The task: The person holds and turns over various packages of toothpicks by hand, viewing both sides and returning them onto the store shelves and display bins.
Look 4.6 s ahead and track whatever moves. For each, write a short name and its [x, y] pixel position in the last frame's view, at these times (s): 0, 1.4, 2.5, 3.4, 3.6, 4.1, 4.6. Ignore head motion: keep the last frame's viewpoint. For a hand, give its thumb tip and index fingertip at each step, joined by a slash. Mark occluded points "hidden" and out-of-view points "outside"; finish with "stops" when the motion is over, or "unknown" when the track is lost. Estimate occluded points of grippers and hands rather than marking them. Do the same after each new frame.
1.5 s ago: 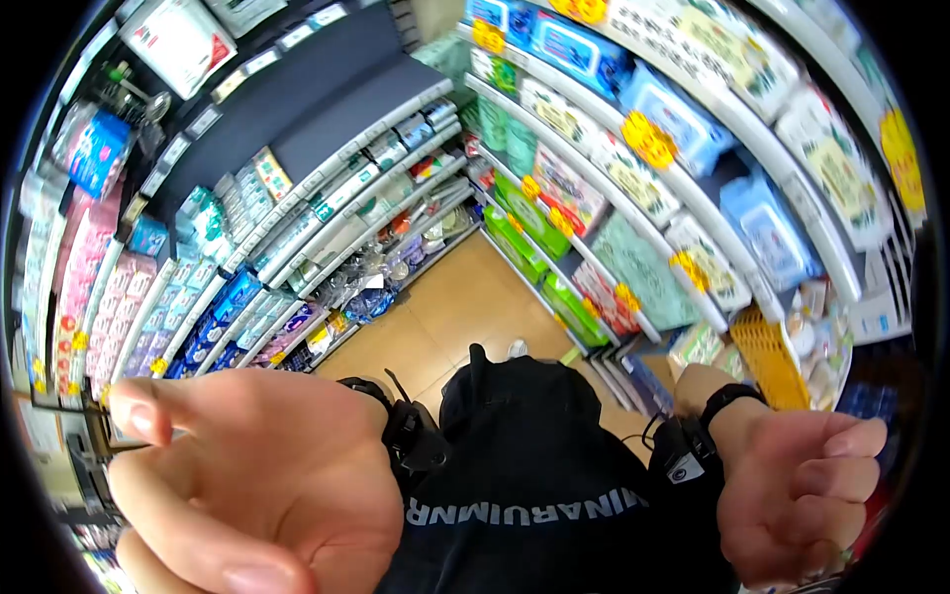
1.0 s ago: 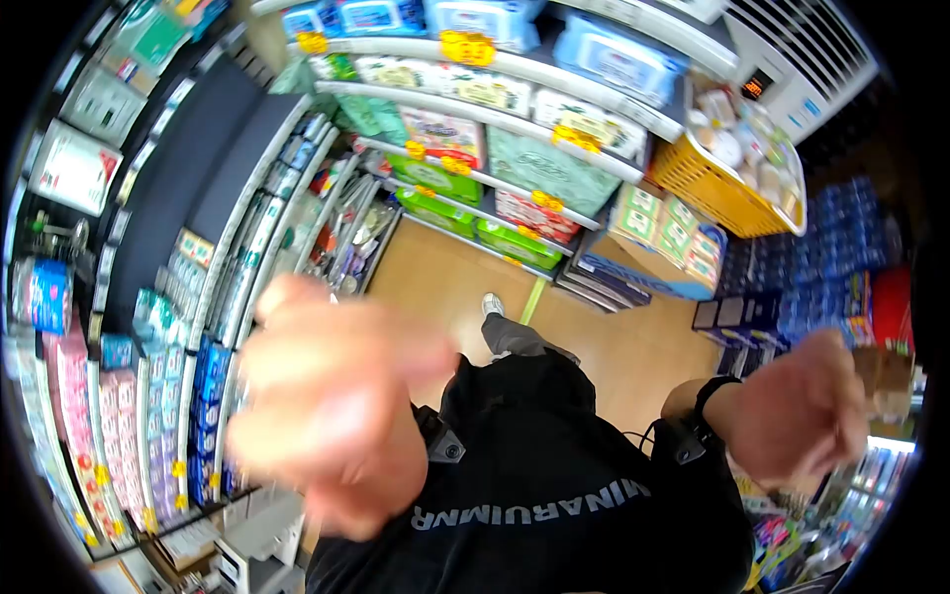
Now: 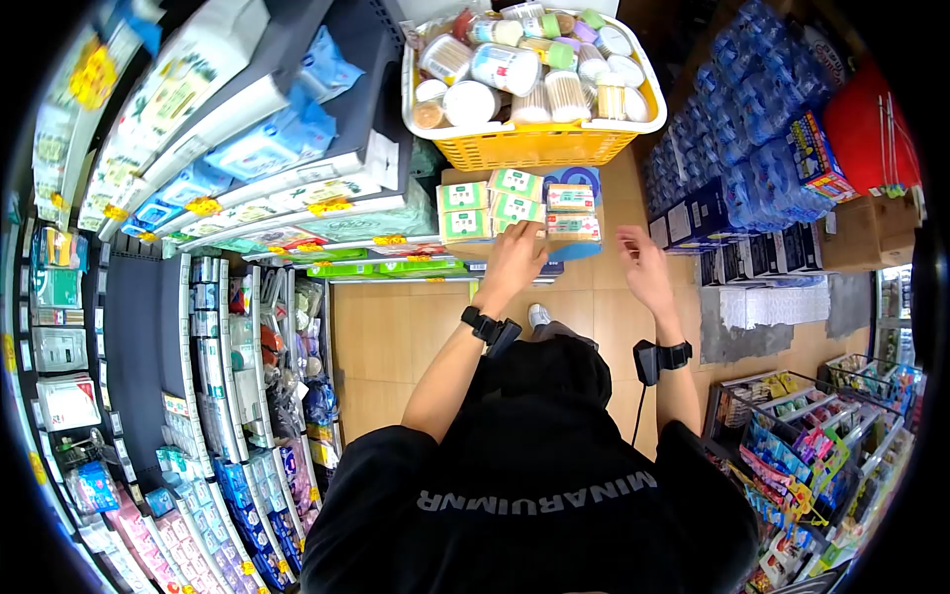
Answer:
toothpick pack with teal header: [573, 227] [580, 219] [345, 310] [205, 427] [199, 415] [178, 374] [186, 358]
left hand: [544, 248]/[542, 228] [571, 231]/[578, 199] [357, 337]/[304, 308] [223, 458]/[191, 451] [213, 455]/[183, 449] [184, 412]/[160, 406] [178, 391]/[169, 388]
right hand: [622, 244]/[621, 231] [601, 232]/[603, 216] [364, 321]/[353, 300] [203, 417]/[194, 399] [198, 400]/[190, 382] [174, 355]/[169, 342] [182, 335]/[176, 325]

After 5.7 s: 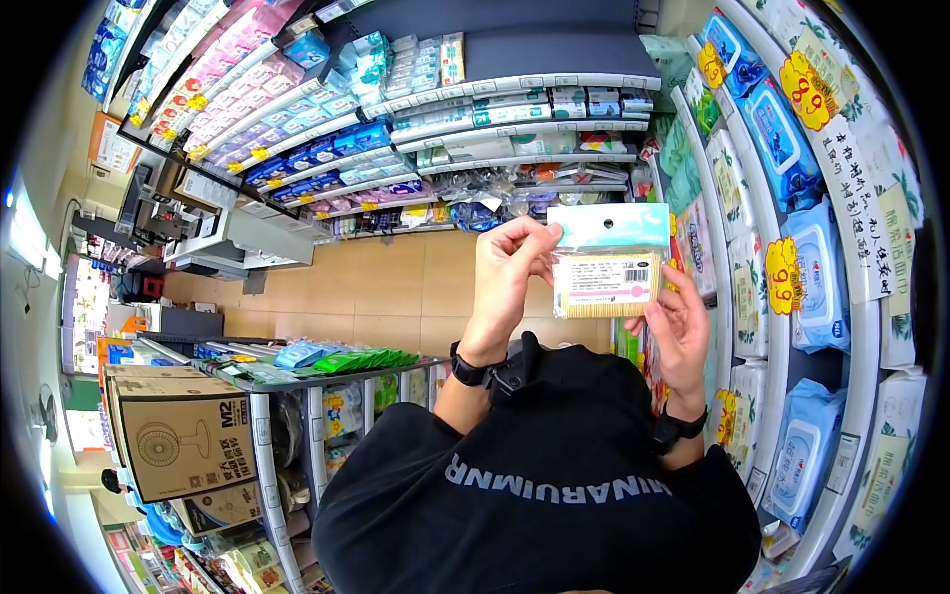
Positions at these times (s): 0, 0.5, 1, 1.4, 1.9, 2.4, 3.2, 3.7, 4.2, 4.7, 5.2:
toothpick pack with teal header: [607, 270] [606, 275] [617, 278] [630, 268] [609, 269] [591, 262] [486, 152] [432, 69] [441, 43] [450, 38] [453, 44]
left hand: [551, 229]/[554, 249] [554, 234]/[555, 252] [572, 249]/[574, 242] [590, 279]/[592, 240] [585, 272]/[592, 254] [570, 264]/[579, 259] [470, 166]/[463, 150] [420, 80]/[419, 71] [432, 50]/[430, 47] [441, 43]/[442, 38] [441, 46]/[440, 41]
right hand: [652, 304]/[656, 263] [653, 307]/[656, 266] [659, 303]/[663, 265] [668, 292]/[668, 264] [646, 310]/[640, 288] [630, 306]/[637, 259] [516, 177]/[513, 148] [448, 80]/[449, 66] [449, 45]/[452, 39] [456, 37]/[462, 35] [456, 40]/[462, 37]

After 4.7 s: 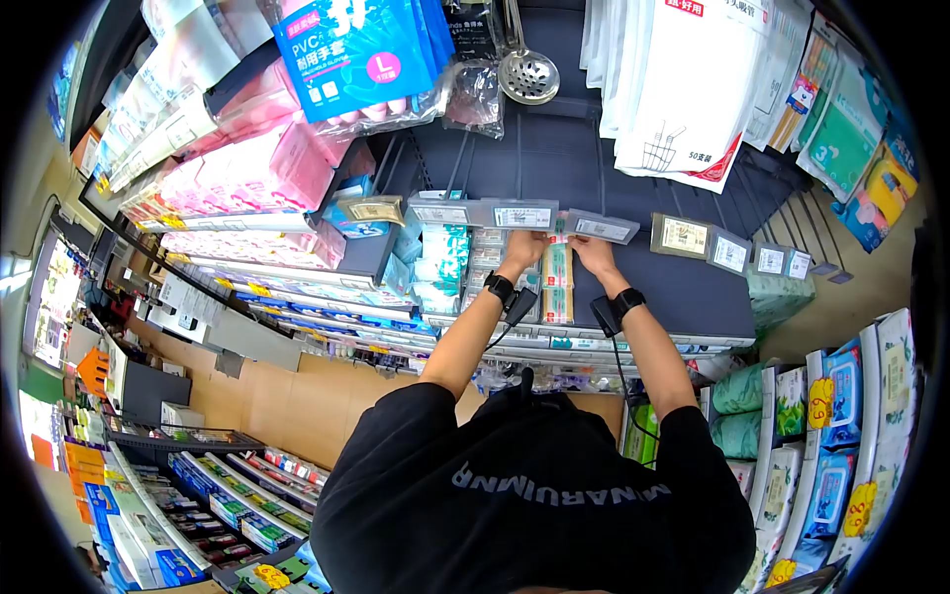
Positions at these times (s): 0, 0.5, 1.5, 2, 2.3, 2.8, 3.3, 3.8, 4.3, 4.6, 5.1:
left hand: [546, 240]/[546, 229] [544, 243]/[542, 231] [612, 335]/[624, 319] [725, 493]/[737, 488] [723, 588]/[731, 586] outside outside outside unknown
right hand: [569, 239]/[573, 231] [565, 239]/[570, 232] [693, 374]/[700, 349] [739, 553]/[756, 539] outside outside outside unknown

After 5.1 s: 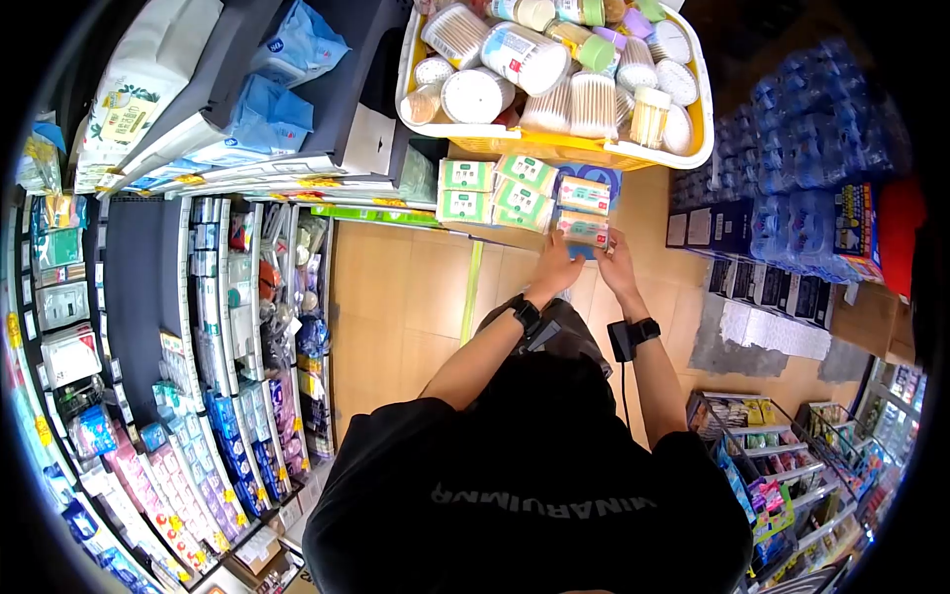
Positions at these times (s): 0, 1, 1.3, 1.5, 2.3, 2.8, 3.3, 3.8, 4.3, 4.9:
toothpick pack with teal header: [583, 230] [588, 236] [590, 235] [582, 239] [517, 247] [503, 254] [510, 273] [491, 282] stops
left hand: [580, 256]/[559, 232] [572, 250]/[559, 231] [568, 257]/[551, 220] [545, 275]/[537, 221] [449, 262]/[432, 205] [427, 278]/[421, 199] [433, 278]/[434, 214] [415, 223]/[428, 231] [421, 210]/[427, 237] [415, 201]/[423, 234]
right hand: [596, 247]/[605, 229] [602, 248]/[616, 227] [613, 252]/[629, 227] [616, 263]/[627, 232] [584, 281]/[586, 254] [567, 299]/[585, 245] [558, 326]/[590, 268] [537, 340]/[561, 288] [537, 348]/[555, 299] [533, 346]/[551, 299]

